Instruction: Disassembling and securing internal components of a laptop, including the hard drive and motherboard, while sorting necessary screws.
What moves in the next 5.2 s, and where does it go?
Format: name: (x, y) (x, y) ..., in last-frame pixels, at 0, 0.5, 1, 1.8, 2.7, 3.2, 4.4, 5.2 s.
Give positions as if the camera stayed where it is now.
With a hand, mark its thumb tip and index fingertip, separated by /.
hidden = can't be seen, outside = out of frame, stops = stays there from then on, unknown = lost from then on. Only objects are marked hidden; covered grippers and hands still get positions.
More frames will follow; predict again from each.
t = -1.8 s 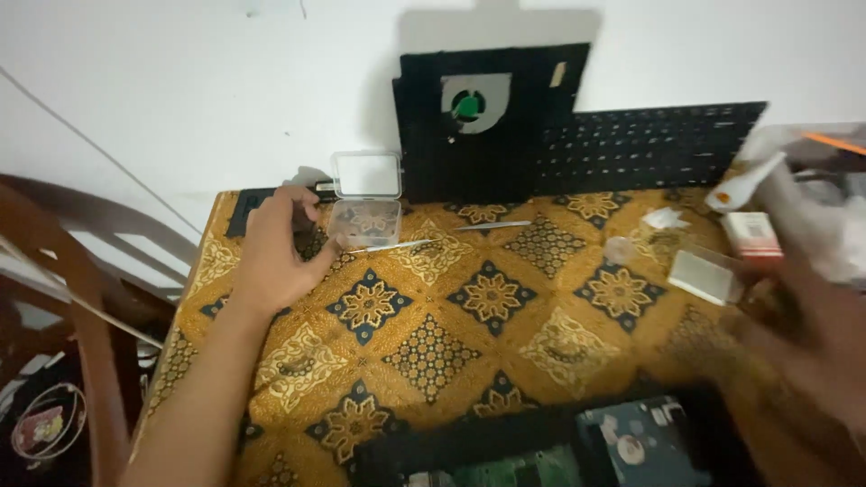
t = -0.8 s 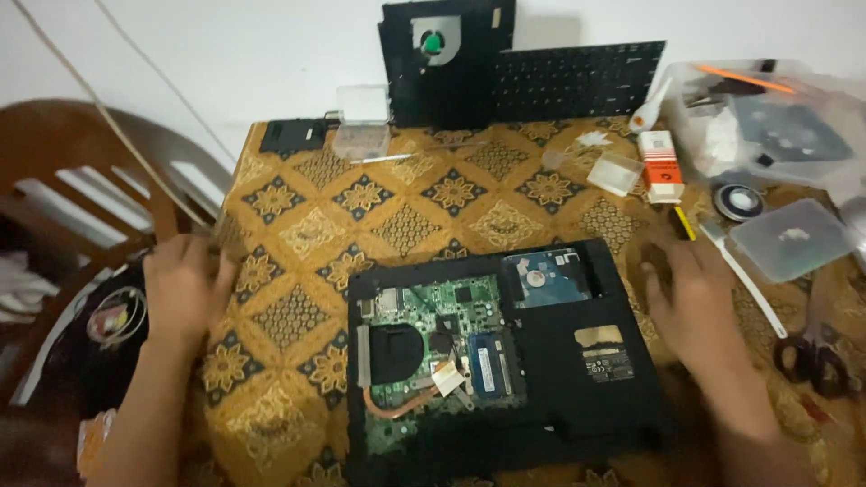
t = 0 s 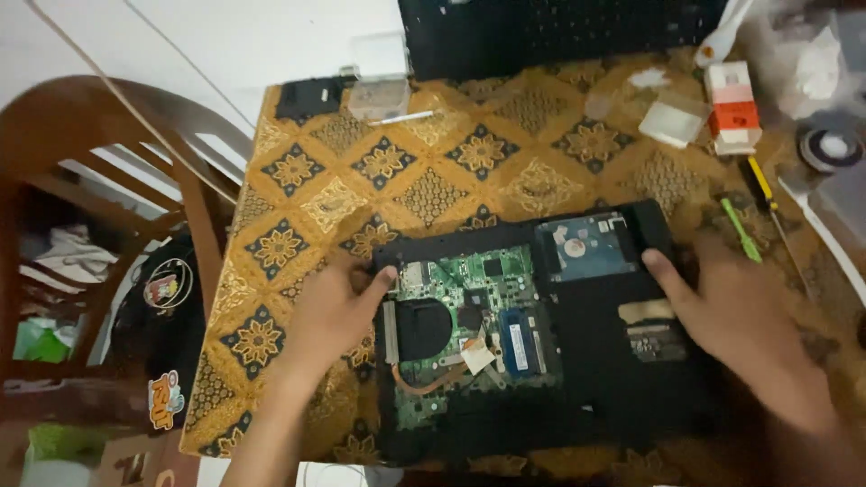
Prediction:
black laptop with stickered lid: (539, 335) (558, 350) (530, 276) (511, 284) (534, 287) (529, 290) (524, 283) (547, 267)
left hand: (393, 274)/(377, 299) (390, 244)/(371, 267) (347, 180)/(347, 211) (349, 193)/(346, 206) stops
right hand: (650, 261)/(687, 277) (641, 244)/(675, 250) (601, 187)/(636, 212) (553, 346)/(542, 315) (555, 389)/(558, 388) (649, 342)/(658, 340) (630, 380)/(638, 351) (492, 418)/(454, 356)

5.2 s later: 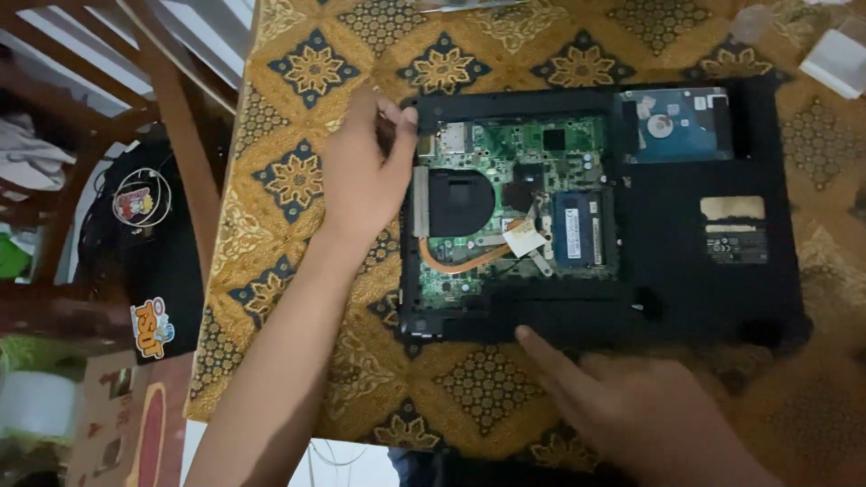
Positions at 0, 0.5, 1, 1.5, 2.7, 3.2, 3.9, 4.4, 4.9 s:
black laptop with stickered lid: (598, 216) (593, 216) (594, 210) (599, 217) (598, 230) (595, 227) (613, 221) (655, 124) (708, 139)
left hand: (409, 113)/(399, 125) (403, 116)/(399, 127) (405, 115)/(400, 126) (397, 115)/(403, 120) (391, 121)/(410, 94) (420, 111)/(406, 100) (435, 140)/(431, 103) (368, 105)/outside (355, 206)/(305, 146)
right hand: (561, 400)/(525, 330) (545, 372)/(500, 312) (525, 330)/(471, 296) (503, 326)/(474, 293) (498, 329)/(486, 291) (692, 201)/(710, 152) (811, 95)/(784, 127) outside outside

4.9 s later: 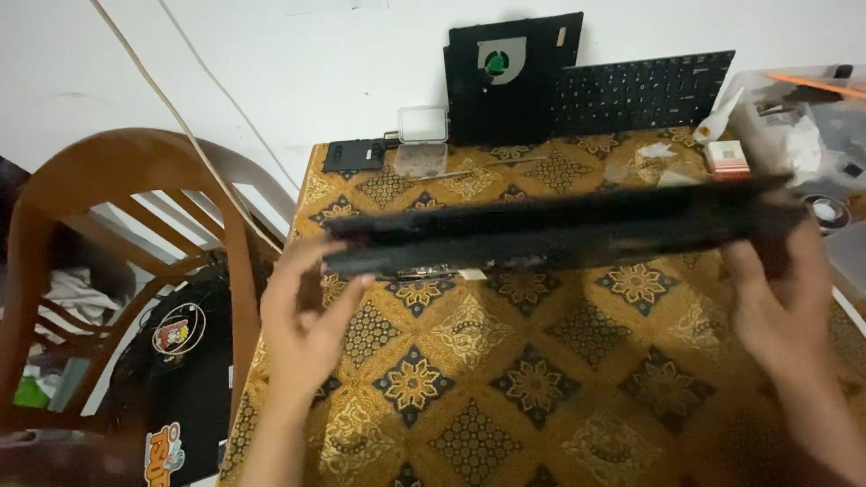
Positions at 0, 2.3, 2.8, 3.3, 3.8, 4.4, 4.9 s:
black laptop with stickered lid: (555, 233) (564, 357) (544, 337) (525, 274) (523, 269) (528, 273) (520, 264)
left hand: (366, 280)/(343, 246) (426, 454)/(410, 390) (374, 279)/(371, 277) (382, 106)/(358, 139) (384, 94)/(367, 120) (404, 275)/(395, 273) (401, 265)/(408, 249)
right hand: (741, 244)/(756, 213) (634, 458)/(668, 421) (620, 447)/(657, 387) (622, 454)/(656, 392) (629, 456)/(662, 393) (685, 292)/(691, 278) (636, 233)/(655, 247)

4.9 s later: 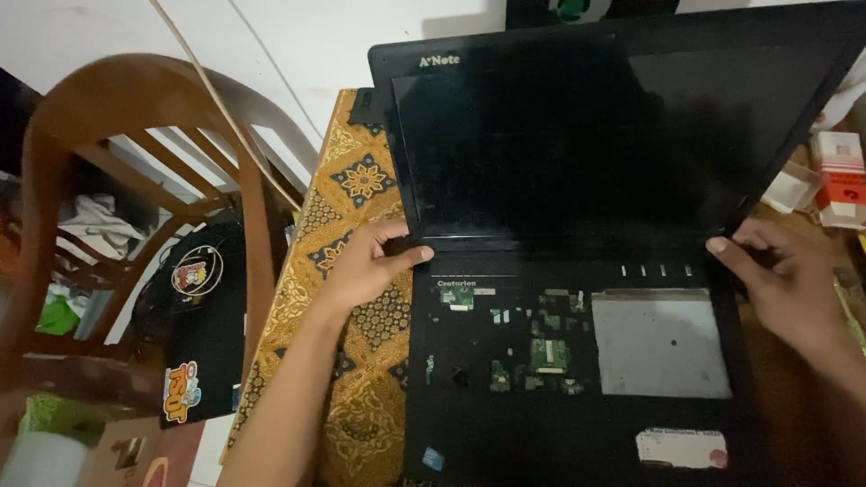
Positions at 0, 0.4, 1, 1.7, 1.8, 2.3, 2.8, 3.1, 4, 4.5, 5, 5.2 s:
left hand: (434, 252)/(444, 233) (432, 241)/(435, 248) (427, 243)/(421, 246) (425, 253)/(423, 256) (428, 252)/(422, 259) (420, 245)/(422, 252) (410, 243)/(417, 245) (414, 246)/(415, 241) (407, 235)/(419, 224) (406, 239)/(419, 225) (409, 237)/(418, 227) (412, 237)/(421, 233)
right hand: (714, 241)/(735, 260) (725, 245)/(736, 239) (720, 247)/(728, 239) (715, 259)/(712, 225) (713, 255)/(710, 224) (712, 252)/(737, 258) (713, 249)/(717, 251) (715, 250)/(728, 262) (716, 251)/(734, 268) (714, 250)/(729, 265) (713, 251)/(736, 268) (713, 251)/(738, 275)

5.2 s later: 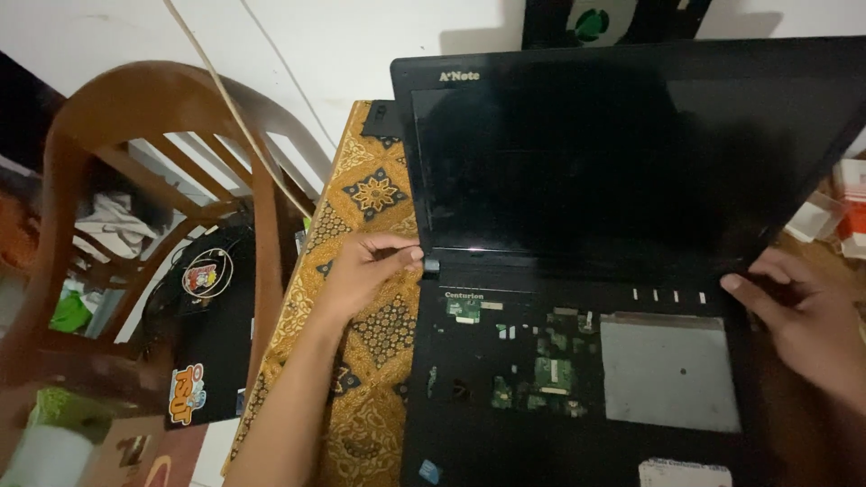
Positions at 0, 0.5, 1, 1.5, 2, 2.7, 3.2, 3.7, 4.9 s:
left hand: (421, 252)/(429, 248) (423, 254)/(426, 256) (424, 254)/(427, 256) (433, 267)/(422, 265) (451, 261)/(455, 247) (446, 252)/(455, 246) (444, 252)/(448, 260) (439, 254)/(452, 252) (429, 271)/(431, 246)
right hand: (729, 275)/(755, 301) (735, 274)/(734, 269) (741, 268)/(754, 254) (742, 283)/(750, 254) (730, 283)/(744, 259) (730, 279)/(741, 277) (731, 281)/(743, 280) (749, 272)/(746, 255) unknown

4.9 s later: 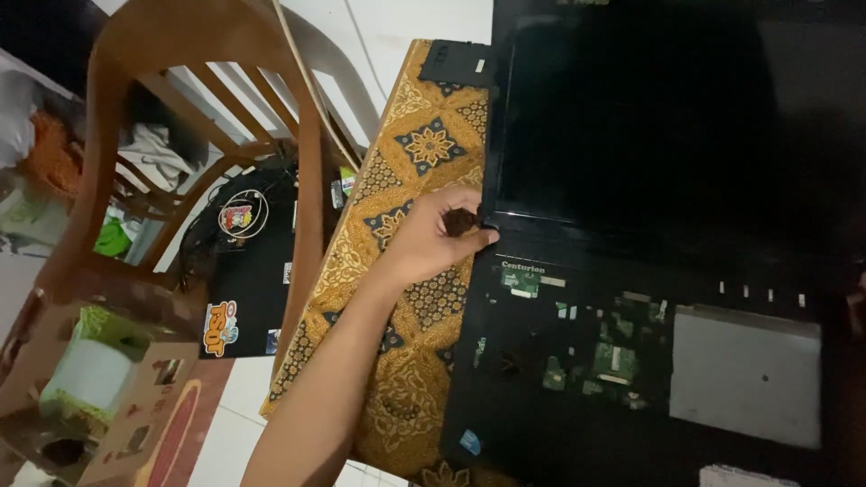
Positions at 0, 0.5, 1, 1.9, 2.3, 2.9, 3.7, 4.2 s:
black laptop with stickered lid: (656, 264) (656, 260) (660, 258) (682, 267) (681, 267) (679, 272) (671, 270) (683, 262)
left hand: (492, 233)/(497, 206) (494, 223)/(494, 209) (501, 231)/(503, 224) (535, 229)/(532, 205) (531, 225)/(532, 204) (527, 237)/(533, 200) (505, 233)/(484, 233) (548, 263)/(535, 254)

